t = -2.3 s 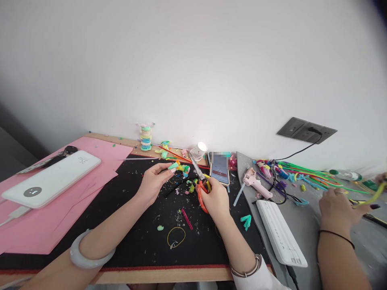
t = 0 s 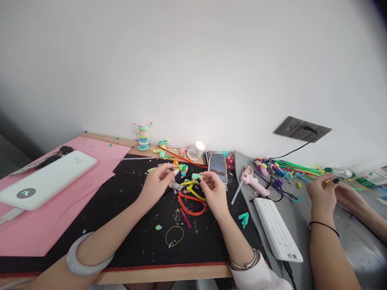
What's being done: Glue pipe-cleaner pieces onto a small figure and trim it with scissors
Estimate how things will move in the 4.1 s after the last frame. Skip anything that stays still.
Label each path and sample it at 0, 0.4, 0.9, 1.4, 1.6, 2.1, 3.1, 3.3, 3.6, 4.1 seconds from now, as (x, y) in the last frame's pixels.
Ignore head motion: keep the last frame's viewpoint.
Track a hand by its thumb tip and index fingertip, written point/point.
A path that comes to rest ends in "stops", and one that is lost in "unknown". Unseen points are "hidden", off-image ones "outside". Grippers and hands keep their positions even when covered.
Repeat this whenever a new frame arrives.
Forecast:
scissors with orange and yellow handles: (189, 197) (189, 197) (178, 205) stops
small mint-green pipe-cleaner figure: (196, 176) (179, 174) (174, 169) (176, 172) (177, 173) (182, 180) (183, 185) stops
short lime-green pipe-cleaner piece: hidden hidden (193, 183) (192, 184) (195, 174) (186, 179) (185, 183) (187, 181) (189, 181) (187, 178)
left hand: (179, 173)/(180, 169) (179, 177)/(181, 172) (178, 172)/(172, 168) (182, 176)/(178, 173) (183, 177)/(181, 174) (186, 185)/(185, 176) (186, 186)/(183, 183) (186, 185)/(186, 179) (185, 183)/(183, 181) (184, 180)/(182, 170)
right hand: (201, 181)/(200, 176) (200, 185)/(198, 176) (195, 191)/(194, 192) (197, 187)/(191, 184) (198, 183)/(196, 177) (190, 187)/(188, 184) (192, 186)/(188, 184) (194, 184)/(190, 182) (193, 186)/(190, 183) (196, 183)/(193, 179)

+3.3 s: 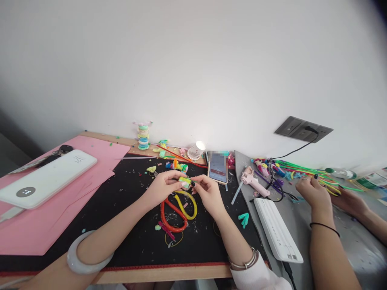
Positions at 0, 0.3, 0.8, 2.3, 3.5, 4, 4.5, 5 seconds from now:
left hand: (186, 184)/(186, 178) (185, 183)/(183, 181) (184, 180)/(182, 170) (183, 180)/(183, 168) (185, 182)/(184, 180) (185, 182)/(185, 175) (185, 184)/(185, 177) (186, 187)/(187, 178)

